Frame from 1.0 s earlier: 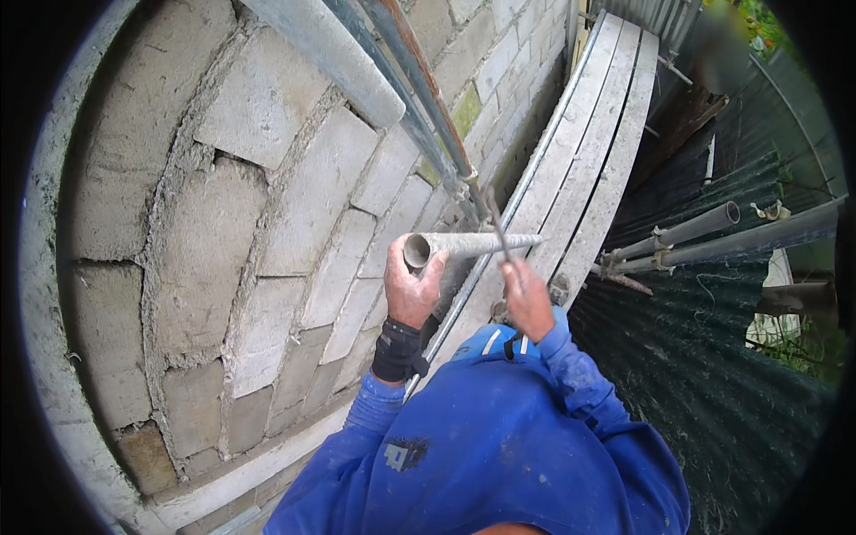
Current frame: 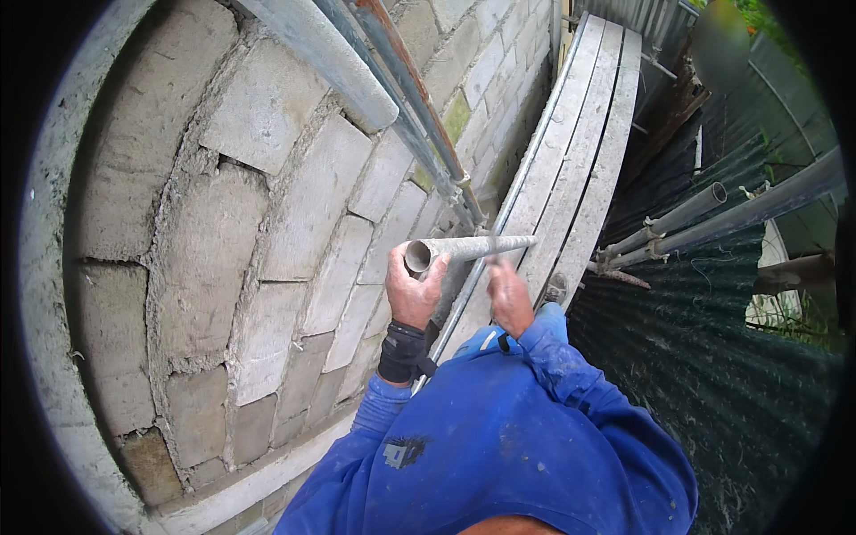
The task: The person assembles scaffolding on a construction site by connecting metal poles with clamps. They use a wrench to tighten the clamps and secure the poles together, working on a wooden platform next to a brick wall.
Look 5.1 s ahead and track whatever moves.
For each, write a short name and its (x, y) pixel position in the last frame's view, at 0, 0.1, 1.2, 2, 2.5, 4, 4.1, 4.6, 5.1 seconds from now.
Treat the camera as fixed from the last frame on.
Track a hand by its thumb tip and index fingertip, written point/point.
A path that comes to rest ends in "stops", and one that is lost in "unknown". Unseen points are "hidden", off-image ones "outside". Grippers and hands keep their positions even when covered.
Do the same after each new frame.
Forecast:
metal ring wrench: (491, 250) (486, 250) (502, 233) (498, 230) (498, 249) (441, 264) (435, 271) (474, 266) (516, 266)
left hand: (441, 259)/(418, 246) (443, 258)/(419, 244) (439, 258)/(411, 247) (445, 261)/(415, 235) (447, 268)/(424, 226) (420, 278)/(390, 243) (422, 278)/(391, 243) (438, 288)/(419, 251) (430, 283)/(421, 238)
right hand: (500, 274)/(498, 264) (496, 272)/(497, 265) (498, 271)/(492, 274) (494, 268)/(490, 281) (494, 283)/(490, 274) (469, 291)/(475, 285) (461, 297)/(468, 289) (492, 299)/(496, 293) (515, 291)/(519, 289)

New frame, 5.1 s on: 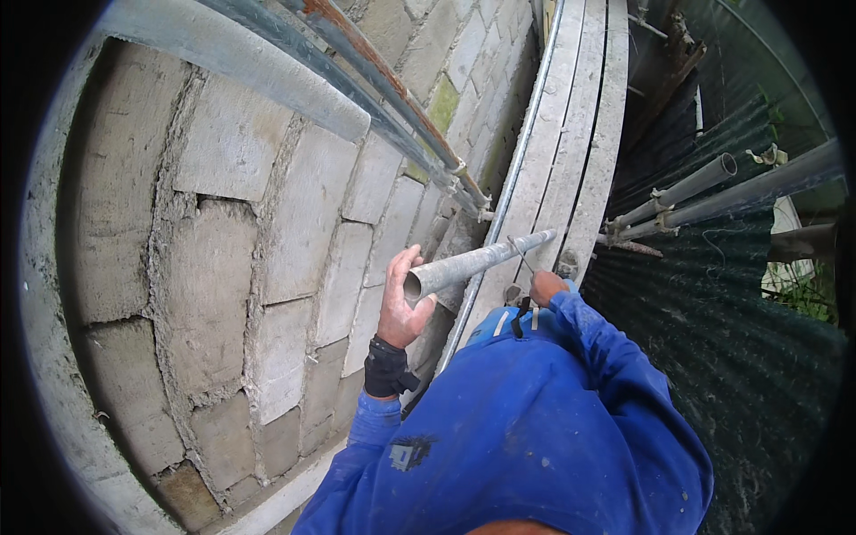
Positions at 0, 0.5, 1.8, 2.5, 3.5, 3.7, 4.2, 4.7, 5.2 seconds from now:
grey metal scaffold pole: (484, 258) (484, 264) (520, 274) (576, 192) hidden hidden hidden hidden hidden
metal ring wrench: (522, 255) (499, 260) (528, 269) (581, 160) hidden hidden hidden (763, 147) (751, 140)
left hand: (432, 292)/(416, 248) (439, 300)/(415, 262) (453, 345)/(457, 291) (578, 184)/(555, 125) (668, 60)/(649, 24) (680, 24)/outside (669, 6)/outside unknown
right hand: (523, 281)/(528, 279) (514, 293)/(517, 288) (536, 298)/(537, 294) (566, 205)/(581, 183) unknown

